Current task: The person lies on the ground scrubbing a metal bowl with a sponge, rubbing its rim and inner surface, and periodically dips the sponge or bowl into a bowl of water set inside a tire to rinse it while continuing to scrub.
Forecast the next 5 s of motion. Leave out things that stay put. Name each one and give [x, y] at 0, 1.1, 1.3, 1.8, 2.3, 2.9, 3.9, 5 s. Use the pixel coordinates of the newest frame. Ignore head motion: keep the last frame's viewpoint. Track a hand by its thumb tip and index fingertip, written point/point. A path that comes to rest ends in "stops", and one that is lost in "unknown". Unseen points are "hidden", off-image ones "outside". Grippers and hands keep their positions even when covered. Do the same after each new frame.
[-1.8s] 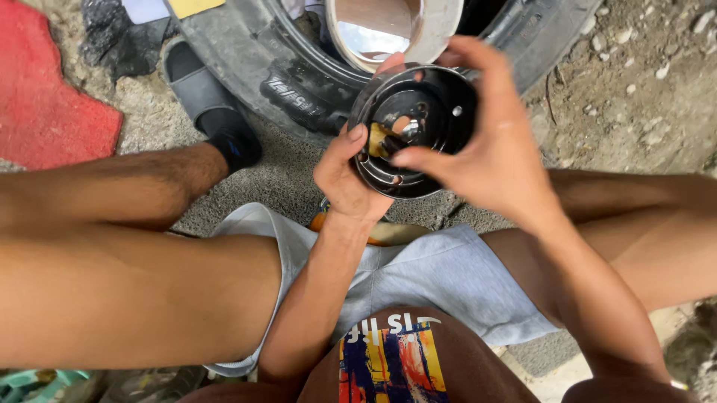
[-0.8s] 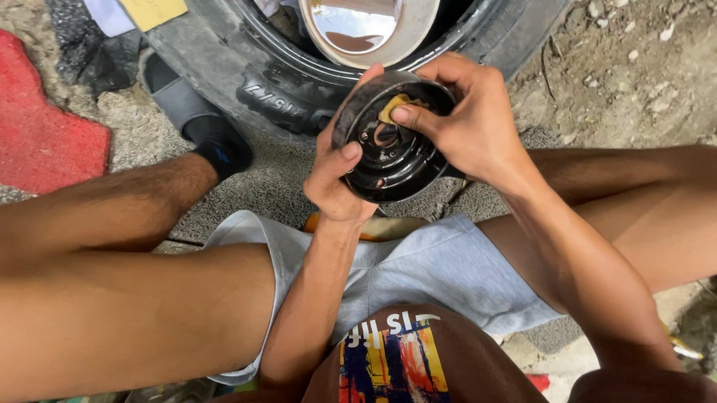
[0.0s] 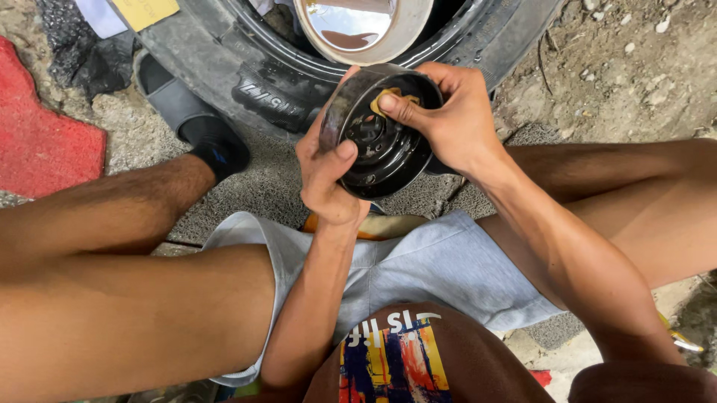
dark metal bowl with holes: [380, 132] [387, 122] [380, 118] [391, 130] [390, 134] [393, 136] [359, 117] [374, 123]
small yellow and black scrubbing pad: [387, 102] [369, 98] [363, 104] hidden hidden hidden [380, 96] [388, 70]
left hand: [343, 146]/[353, 81] [334, 136]/[358, 67] [321, 117]/[355, 59] [334, 127]/[378, 63] [346, 142]/[384, 65] [371, 148]/[393, 71] [304, 117]/[332, 59] [319, 120]/[348, 60]
right hand: [379, 101]/[387, 96] [374, 96]/[397, 81] [359, 113]/[405, 36] [373, 111]/outside [378, 122]/outside [411, 121]/[454, 6] [378, 106]/[396, 75] [398, 71]/[415, 65]

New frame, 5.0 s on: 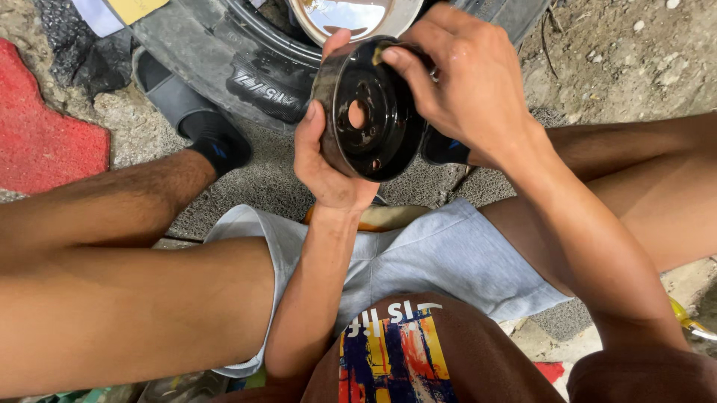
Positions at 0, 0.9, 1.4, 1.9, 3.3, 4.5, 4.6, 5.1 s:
dark metal bowl with holes: [370, 110] [364, 109] [373, 122] [377, 128] [386, 131] [382, 128] [378, 127] [374, 119]
small yellow and black scrubbing pad: [383, 55] [404, 93] [394, 99] hidden hidden hidden hidden [398, 133]
left hand: [313, 107]/[342, 46] [305, 105]/[357, 34] [319, 109]/[388, 58] [342, 104]/[400, 63] [365, 103]/[406, 81] [356, 96]/[400, 68] [354, 95]/[398, 66] [332, 103]/[386, 54]
right hand: [393, 56]/[410, 49] [429, 127]/[398, 84] [406, 128]/[390, 101] [411, 145]/[397, 126] [433, 138]/[413, 124] [420, 147]/[393, 124] [419, 152]/[392, 128] [410, 157]/[388, 124]

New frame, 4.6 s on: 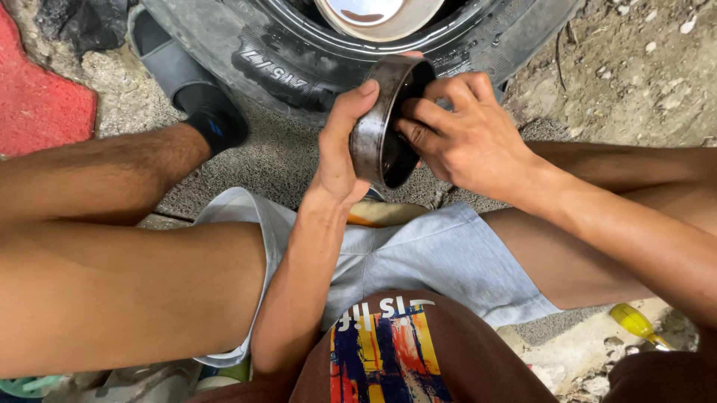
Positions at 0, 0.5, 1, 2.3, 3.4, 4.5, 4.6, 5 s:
dark metal bowl with holes: [389, 122] [386, 114] [386, 117] [395, 121] [406, 124] [382, 108] stops
small yellow and black scrubbing pad: hidden [409, 131] [435, 93] [428, 103] hidden hidden hidden hidden
left hand: [368, 85]/[415, 60] [346, 91]/[406, 46] [346, 93]/[405, 49] [361, 94]/[418, 60] [383, 100]/[429, 69] [332, 102]/[395, 46] [329, 115]/[384, 60] [343, 114]/[376, 68]
right hand: [424, 151]/[401, 123] [419, 156]/[400, 120] [441, 115]/[437, 128] [428, 136]/[411, 104] [448, 149]/[422, 124] [428, 157]/[402, 122] [421, 167]/[393, 131] [408, 166]/[386, 141]

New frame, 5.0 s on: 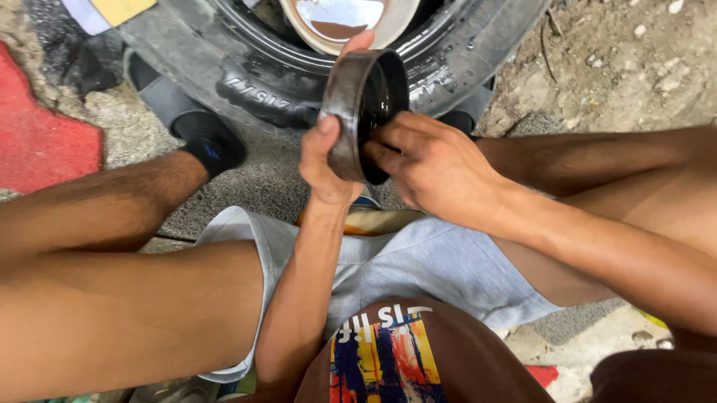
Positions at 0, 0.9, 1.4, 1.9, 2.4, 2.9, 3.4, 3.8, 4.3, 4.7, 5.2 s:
dark metal bowl with holes: [364, 115] [365, 116] [379, 136] [375, 129] [363, 127] [373, 123] [371, 122] [363, 117] [368, 110] [349, 111] [358, 110]
left hand: [325, 129]/[356, 82] [318, 88]/[374, 59] [326, 94]/[380, 91] [318, 95]/[378, 85] [298, 94]/[379, 62] [307, 98]/[376, 72] [306, 93]/[379, 65] [305, 90]/[369, 55] [331, 89]/[351, 54] [326, 92]/[329, 58] [335, 90]/[331, 47]
right hand: [394, 173]/[370, 152] [419, 151]/[403, 123] [405, 140]/[373, 93] [357, 150]/[348, 138] [396, 134]/[391, 117] [360, 159]/[347, 145] [395, 107]/[383, 84] [401, 130]/[398, 114] [388, 109]/[415, 112] [360, 148]/[383, 132] [371, 137]/[382, 126]

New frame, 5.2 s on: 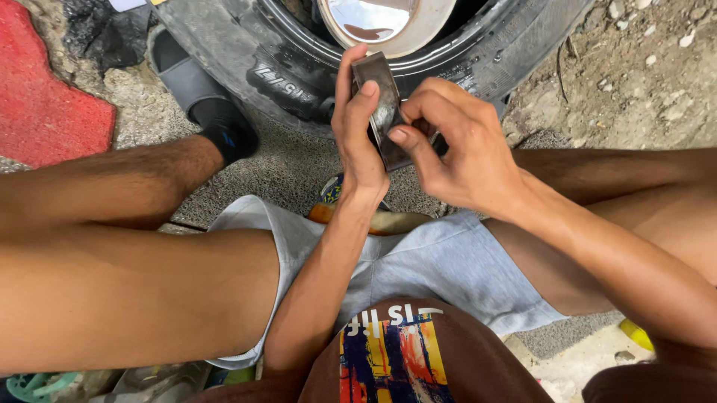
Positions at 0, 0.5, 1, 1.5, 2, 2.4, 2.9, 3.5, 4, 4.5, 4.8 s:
dark metal bowl with holes: [383, 111] [385, 116] [391, 104] [391, 102] [390, 110] [408, 103] [420, 101] [417, 96] [426, 88] stops
small yellow and black scrubbing pad: hidden [388, 126] hidden hidden hidden [407, 66] [435, 72] [425, 97] [419, 103] [422, 97] [416, 106]
left hand: [365, 89]/[361, 47] [378, 95]/[368, 51] [382, 85]/[378, 48] [386, 82]/[380, 48] [375, 74]/[382, 54] [398, 81]/[388, 61] [411, 71]/[420, 43] [411, 80]/[413, 31] [413, 66]/[417, 33] stops
right hand: [395, 139]/[409, 128] [395, 146]/[402, 128] [393, 155]/[397, 136] [392, 149]/[397, 132] [398, 126]/[410, 112] [411, 66]/[417, 65] [437, 64]/[447, 62] [425, 102]/[430, 86] [420, 107]/[424, 99] [419, 101]/[434, 102] [412, 110]/[432, 114]

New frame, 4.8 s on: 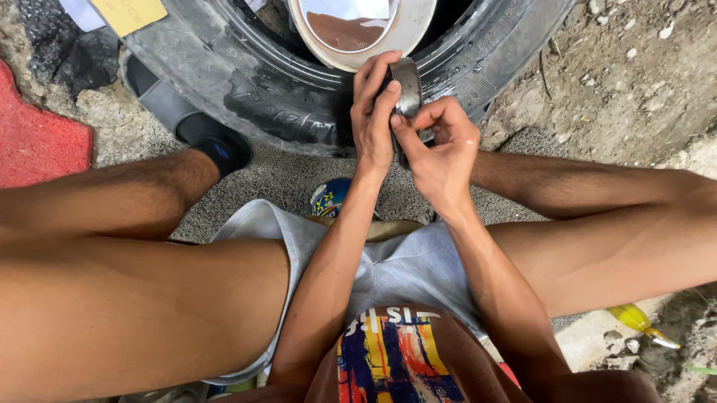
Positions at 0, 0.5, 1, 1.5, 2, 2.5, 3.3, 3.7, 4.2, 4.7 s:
dark metal bowl with holes: [404, 98] [405, 99] [408, 104] [396, 105] [391, 0] outside outside outside [335, 58] [342, 56]
small yellow and black scrubbing pad: [399, 115] [403, 106] [409, 123] [428, 88] outside hidden hidden hidden hidden hidden
left hand: [396, 76]/[399, 43] [397, 75]/[399, 45] [396, 76]/[396, 45] [412, 76]/[379, 65] outside [375, 43]/outside [399, 15]/outside outside [395, 48]/outside [386, 46]/outside
right hand: [396, 119]/[415, 123] [403, 113]/[429, 120] [409, 123]/[430, 106] [436, 54]/[440, 41] outside outside outside outside [346, 71]/[360, 66] [349, 56]/[366, 57]

